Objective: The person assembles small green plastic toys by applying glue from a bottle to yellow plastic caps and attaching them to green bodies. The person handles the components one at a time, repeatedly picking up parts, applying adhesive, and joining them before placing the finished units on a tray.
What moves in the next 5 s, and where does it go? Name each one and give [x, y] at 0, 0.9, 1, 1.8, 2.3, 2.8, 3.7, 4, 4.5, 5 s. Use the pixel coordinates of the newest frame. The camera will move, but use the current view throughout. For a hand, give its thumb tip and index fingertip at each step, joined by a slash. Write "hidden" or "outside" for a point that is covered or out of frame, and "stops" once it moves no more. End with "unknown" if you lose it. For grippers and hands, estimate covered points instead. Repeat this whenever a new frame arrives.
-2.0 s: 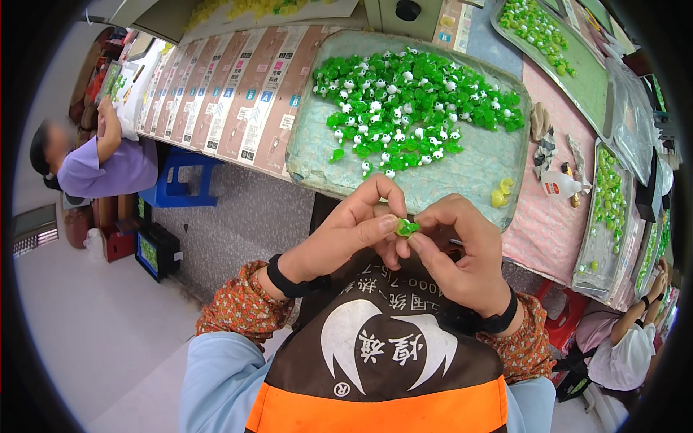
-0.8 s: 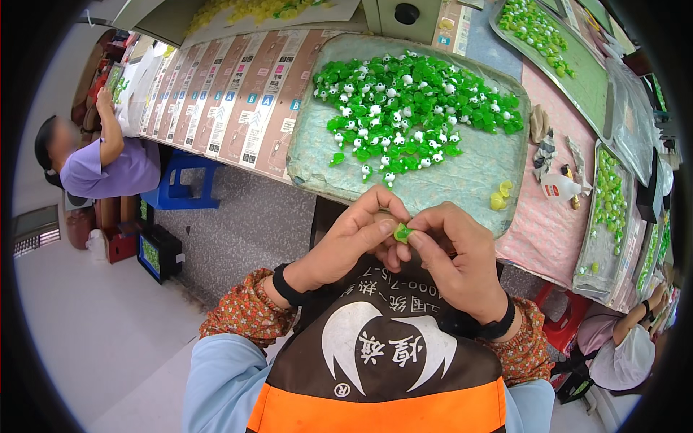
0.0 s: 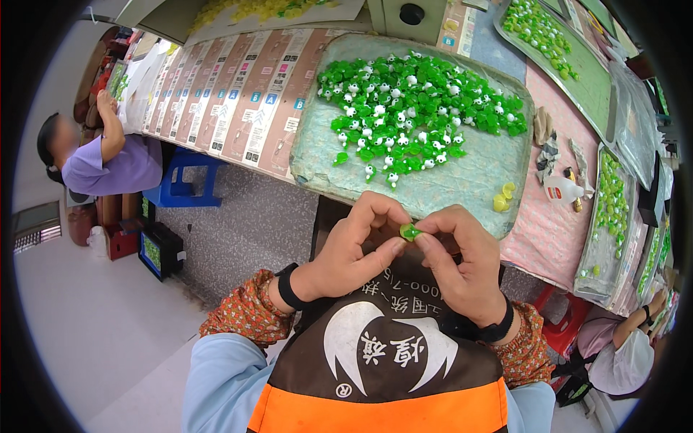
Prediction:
left hand: [401, 245]/[399, 217] [405, 246]/[408, 212] [402, 243]/[407, 211] [398, 233]/[399, 224] [400, 242]/[400, 235] [399, 237]/[398, 231] [397, 249]/[394, 227] [398, 248]/[399, 227] [397, 235]/[402, 226] [414, 250]/[412, 223]
right hand: [422, 239]/[425, 230] [423, 239]/[425, 229] [425, 235]/[426, 225] [417, 244]/[423, 234] [420, 255]/[425, 248] [418, 252]/[424, 245] [418, 249]/[419, 236] [420, 250]/[421, 240] [423, 251]/[424, 237] [433, 247]/[433, 236]

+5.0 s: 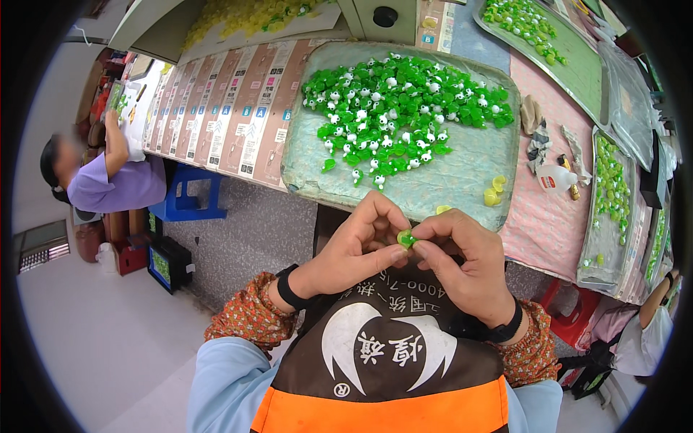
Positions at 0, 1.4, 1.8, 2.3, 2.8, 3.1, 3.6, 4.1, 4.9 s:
green plastic toy with yellow cap: [406, 238] [608, 229] hidden hidden hidden hidden hidden hidden hidden
white glue bottle: [556, 178] [556, 178] [556, 178] [558, 180] [540, 213] [497, 217] [477, 214] [473, 220] [522, 216]
yellow plastic cap: [444, 210] [444, 210] [444, 210] [444, 210] [452, 213] [456, 214] [436, 221] [410, 214] hidden
left hand: [404, 250]/[401, 223] [375, 201]/[382, 197] [354, 138]/[351, 156] [439, 185]/[440, 177] [446, 211]/[450, 195] [447, 209]/[449, 200] [431, 233]/[441, 206] [398, 220]/[410, 200] [346, 182]/[364, 197]
right hand: [422, 246]/[421, 234] [612, 237]/[615, 233] [578, 214]/[588, 196] [546, 182]/[555, 167] [522, 213]/[529, 197] [466, 224]/[479, 202] [444, 215]/[458, 202] [454, 229]/[467, 199] [530, 215]/[527, 181]

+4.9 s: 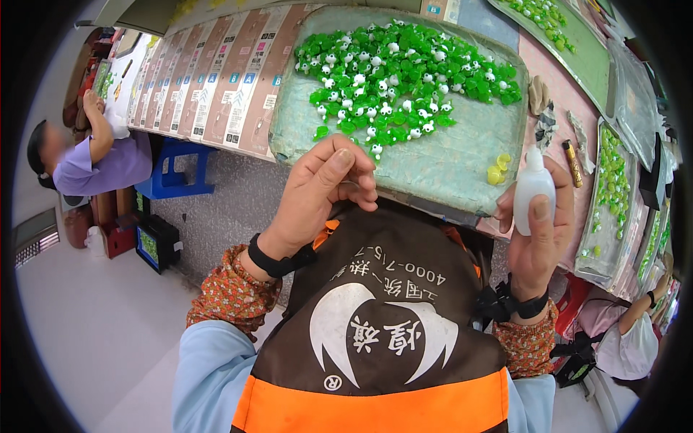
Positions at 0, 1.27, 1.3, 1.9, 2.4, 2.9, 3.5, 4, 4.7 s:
white glue bottle: [534, 195] [559, 180] [560, 177] [564, 150] [570, 144] hidden hidden hidden hidden
left hand: [340, 148]/[359, 166] [380, 220]/[383, 214] [379, 221]/[382, 215] [340, 232]/[346, 231] [342, 207]/[340, 200] [383, 240]/[390, 230] [290, 203]/[286, 202] [329, 255]/[332, 253] [297, 223]/[303, 208]
right hand: [541, 195]/[537, 159] [554, 170]/[567, 156] [555, 169]/[568, 156] [556, 138]/[569, 131] [560, 143]/[573, 133] [569, 139]/[581, 138] [588, 140]/[600, 137] [594, 142]/[605, 143] [577, 134]/[588, 135]

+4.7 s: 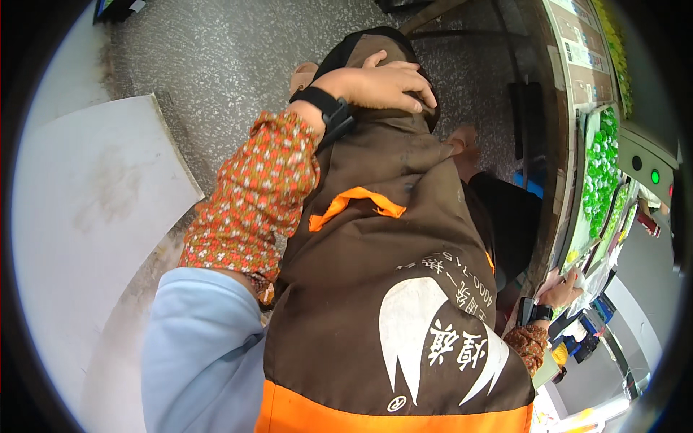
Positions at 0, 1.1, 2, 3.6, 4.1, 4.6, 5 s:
left hand: [418, 111]/[427, 106] [401, 95]/[411, 96] [406, 94]/[416, 99] [415, 94]/[421, 102] [417, 93]/[423, 103] [416, 95]/[422, 104] [423, 96]/[430, 99]

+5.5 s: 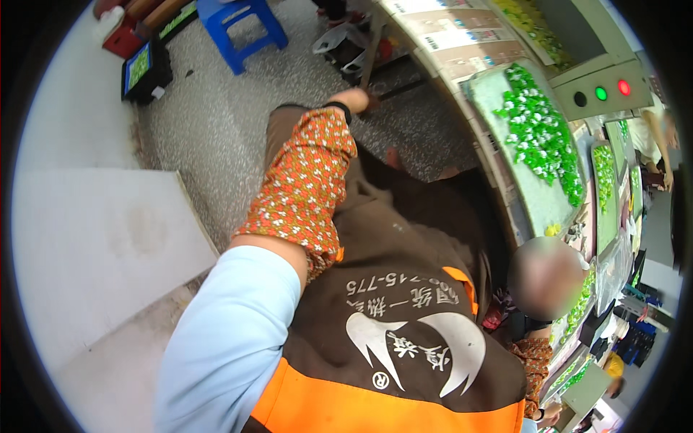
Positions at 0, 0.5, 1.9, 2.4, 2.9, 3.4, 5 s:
white glue bottle: hidden [569, 271] [561, 262] [564, 260] [565, 261] [565, 262] [562, 227]
left hand: [370, 106]/[374, 107] [368, 135]/[367, 133] [370, 130]/[368, 128] [391, 135]/[390, 131] [390, 70]/[382, 86] outside [544, 211]/[545, 205]
right hand: [569, 253]/[573, 255] [562, 263]/[567, 261] [552, 256]/[566, 256] [556, 255]/[569, 253] [558, 253]/[568, 252] [560, 253]/[571, 253] [551, 218]/[560, 213]

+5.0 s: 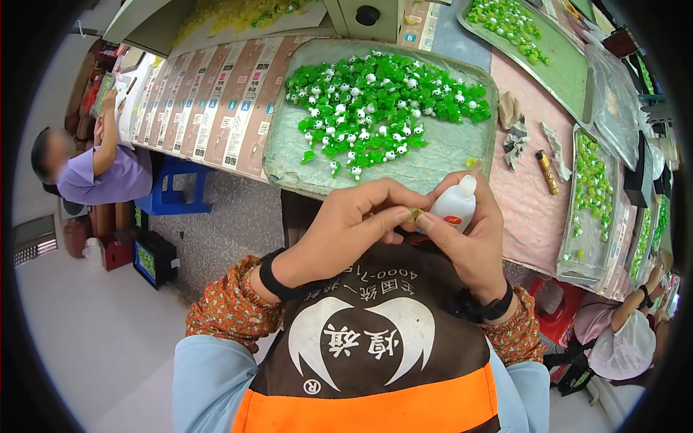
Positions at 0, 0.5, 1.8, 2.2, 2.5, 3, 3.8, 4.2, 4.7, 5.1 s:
white glue bottle: [454, 207] [439, 211] [440, 272] [436, 274] [431, 273] [430, 271] [437, 262] [445, 262] [441, 268] [433, 265]
yellow plastic cap: [415, 215] [401, 221] [373, 219] [376, 223] [378, 226] [378, 229] [375, 220] [376, 218] [370, 219] [367, 217]
left hand: [410, 217]/[421, 194] [397, 235]/[406, 205] [363, 230]/[379, 202] [365, 235]/[381, 206] [367, 238]/[383, 209] [368, 238]/[388, 213] [368, 235]/[380, 207] [370, 233]/[381, 202] [362, 232]/[376, 201] [358, 230]/[371, 200]
right hand: [425, 216]/[443, 192] [410, 218]/[428, 194] [418, 285]/[436, 246] [416, 286]/[430, 249] [409, 285]/[425, 248] [407, 281]/[424, 246] [416, 269]/[434, 238] [422, 274]/[443, 237] [417, 280]/[438, 243] [409, 277]/[430, 240]

